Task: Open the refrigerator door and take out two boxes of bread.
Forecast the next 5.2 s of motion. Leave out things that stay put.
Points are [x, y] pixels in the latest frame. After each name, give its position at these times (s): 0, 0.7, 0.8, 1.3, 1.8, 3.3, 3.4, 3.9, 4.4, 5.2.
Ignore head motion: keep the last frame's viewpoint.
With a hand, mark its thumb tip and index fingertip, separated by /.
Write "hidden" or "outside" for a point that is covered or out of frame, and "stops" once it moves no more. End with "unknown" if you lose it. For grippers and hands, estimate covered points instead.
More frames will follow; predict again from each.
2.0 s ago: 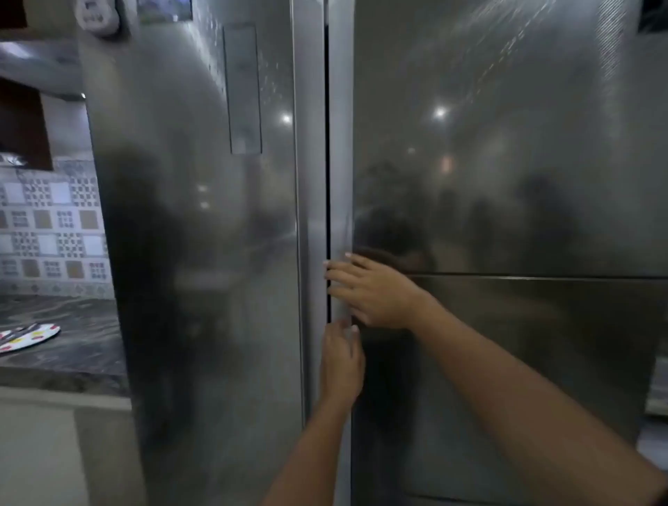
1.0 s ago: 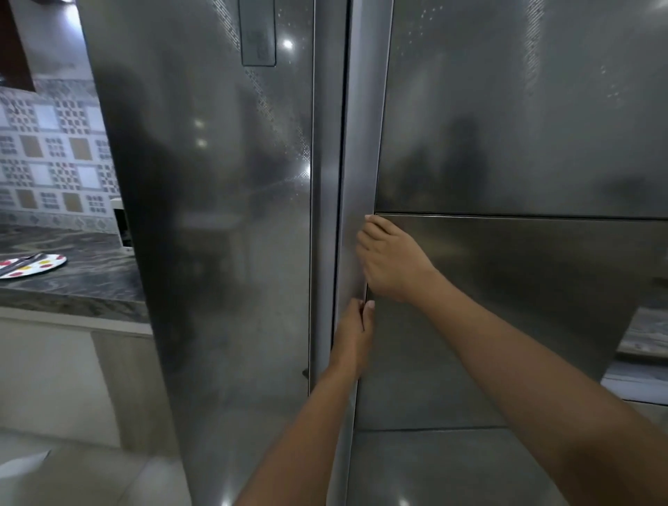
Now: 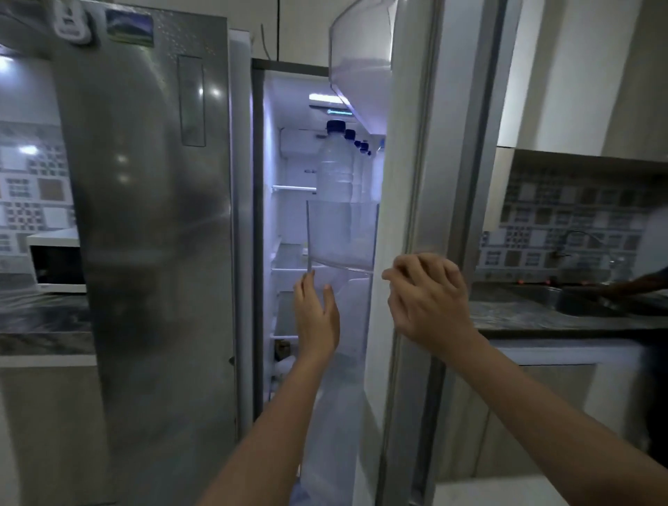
steel refrigerator door with bottle racks: [407, 271] [517, 274] [529, 269] [532, 275] [537, 273] hidden hidden hidden hidden hidden
left hand: [326, 283]/[314, 269] [448, 239]/[433, 218] [463, 237]/[442, 214] [501, 257]/[503, 227] [502, 258]/[517, 232] [301, 249]/[294, 244] [301, 248]/[292, 244] [315, 256]/[302, 254] [317, 261]/[310, 256] [319, 259]/[312, 253]
right hand: [400, 291]/[395, 279] [484, 269]/[481, 234] [498, 275]/[495, 233] [546, 272]/[570, 220] [563, 267]/[591, 220] [334, 252]/[340, 246] [333, 250]/[342, 245] [321, 259]/[339, 252] [325, 262]/[334, 251] [330, 261]/[337, 253]

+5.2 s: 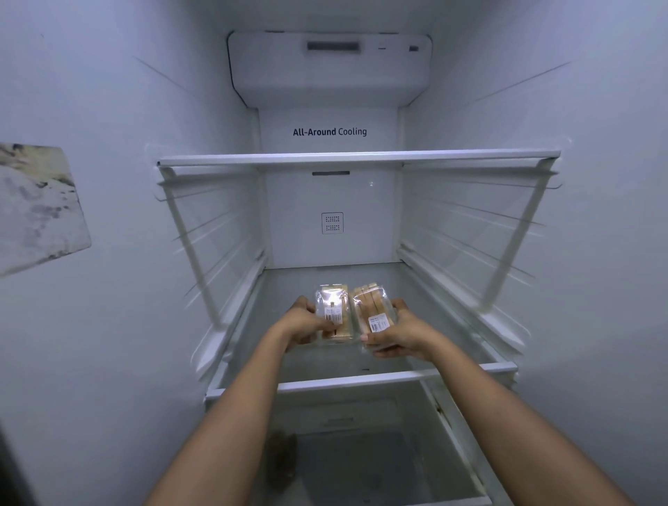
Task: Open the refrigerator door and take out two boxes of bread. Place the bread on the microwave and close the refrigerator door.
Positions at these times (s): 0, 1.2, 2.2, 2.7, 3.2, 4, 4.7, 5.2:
clear plastic box of bread: [334, 311] [306, 421] hidden hidden hidden outside outside outside
clear plastic box of bread: [374, 312] [454, 498] hidden hidden hidden outside outside outside
left hand: [336, 330]/[316, 315] outside/[274, 370] unknown
right hand: [362, 342]/[376, 310] outside/[467, 430] unknown

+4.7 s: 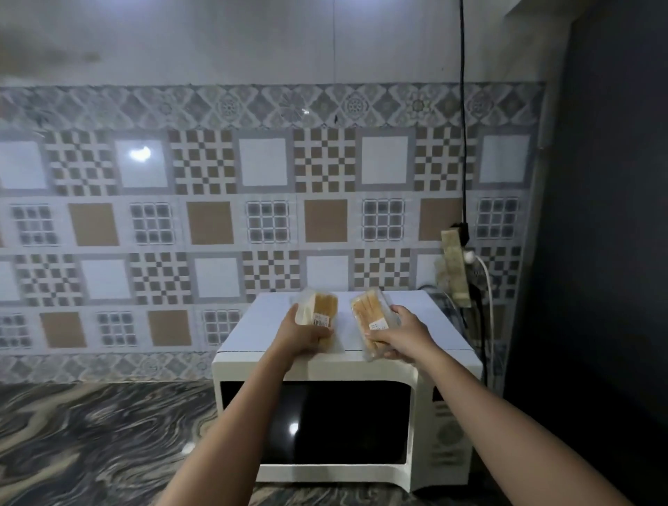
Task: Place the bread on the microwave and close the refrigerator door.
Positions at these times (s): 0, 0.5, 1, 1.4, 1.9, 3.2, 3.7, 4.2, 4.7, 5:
left hand: [329, 333]/[314, 317] [332, 322]/[320, 314] [328, 319]/[315, 322] [309, 342]/[299, 336] outside unknown
right hand: [366, 333]/[387, 304] [363, 322]/[378, 317] [365, 318]/[379, 317] [396, 348]/[408, 361] outside unknown

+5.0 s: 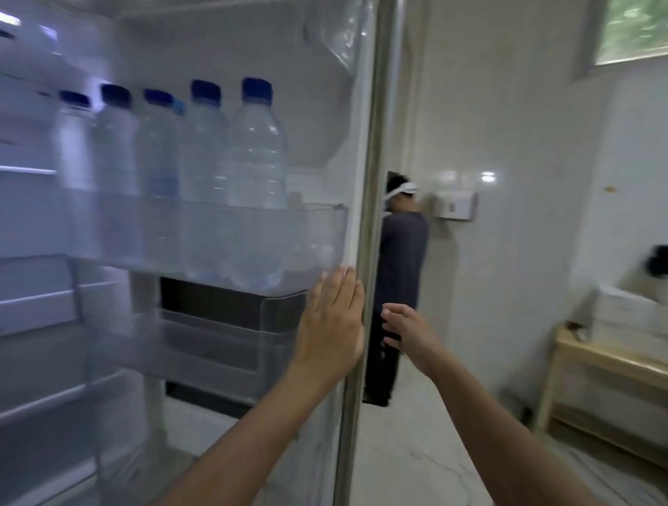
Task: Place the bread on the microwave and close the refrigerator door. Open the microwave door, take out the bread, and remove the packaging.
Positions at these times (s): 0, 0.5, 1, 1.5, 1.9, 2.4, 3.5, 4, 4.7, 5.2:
steel refrigerator door with bottle racks: [230, 303] [233, 320] [207, 345] [109, 362] outside outside [14, 226] [20, 219] outside hidden
left hand: [349, 324]/[352, 287] [310, 346]/[319, 301] [210, 396]/[213, 336] outside outside outside outside outside outside unknown
right hand: [384, 311]/[380, 309] [367, 295]/[359, 297] [313, 336]/[315, 341] [95, 414]/[136, 390] outside outside [3, 229]/[1, 190] outside outside unknown

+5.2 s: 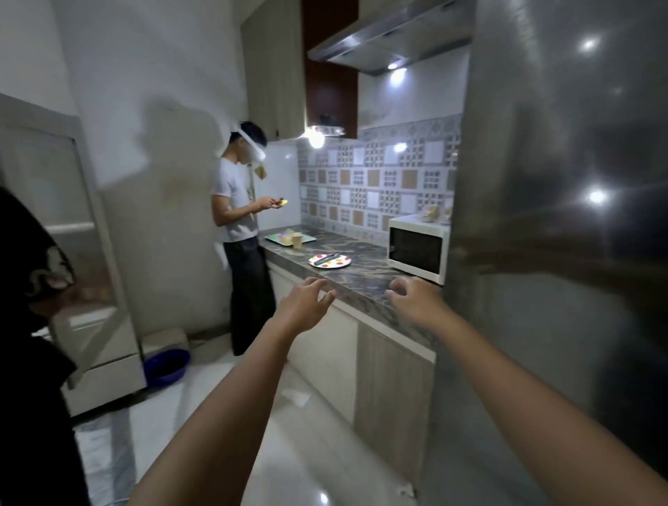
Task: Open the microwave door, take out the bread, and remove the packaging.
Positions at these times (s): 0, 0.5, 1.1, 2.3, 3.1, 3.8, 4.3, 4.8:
white microwave door with dark window: [416, 250] [416, 250] [416, 250] [411, 245] [409, 252] [386, 254] [372, 255] [373, 257]
left hand: [335, 290]/[327, 280] [300, 261]/[293, 254] [341, 222]/[337, 219] [442, 249]/[436, 254] [423, 253]/[423, 262] [370, 253]/[374, 260] [338, 247]/[342, 248] [332, 245]/[337, 248]
right hand: [385, 292]/[389, 292] [328, 256]/[332, 262] [360, 224]/[363, 227] [460, 233]/[467, 230] [441, 229]/[445, 229] [375, 232]/[377, 232] [339, 232]/[346, 226] [333, 232]/[341, 225]

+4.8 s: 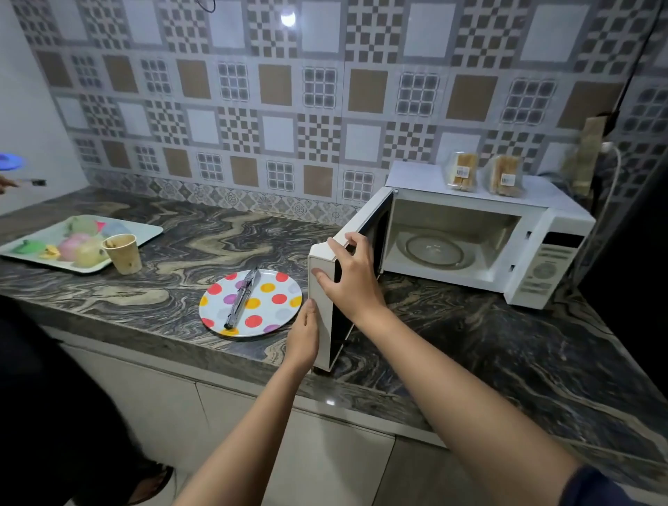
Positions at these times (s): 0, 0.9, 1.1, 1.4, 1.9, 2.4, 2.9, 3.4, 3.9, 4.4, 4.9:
clear plastic box of bread: [462, 171] [462, 171] [462, 171] [462, 171] [462, 171] [463, 170] [470, 173] [486, 218] [463, 330] [455, 331] [457, 330]
clear plastic box of bread: [505, 175] [505, 175] [505, 175] [505, 175] [505, 175] [496, 169] [503, 177] [545, 224] [523, 335] [525, 337] [533, 331]
white microwave door with dark window: [353, 271] [323, 262] stops
left hand: [312, 300]/[311, 295] [394, 301]/[395, 293] [447, 265]/[447, 259] [467, 199]/[468, 199] [472, 171]/[441, 164] [468, 184]/[448, 171] [475, 188]/[456, 170] [491, 239]/[481, 212] [474, 353]/[452, 322] [472, 350]/[437, 326] [452, 350]/[436, 337]
right hand: [317, 268]/[332, 240] [530, 287]/[516, 266] [573, 271]/[560, 255] [578, 222]/[571, 211] [515, 179]/[533, 180] [483, 180]/[507, 172] [503, 191]/[504, 184] [551, 244]/[557, 226] [531, 354]/[536, 335] [529, 355]/[535, 348] [479, 335]/[474, 333]

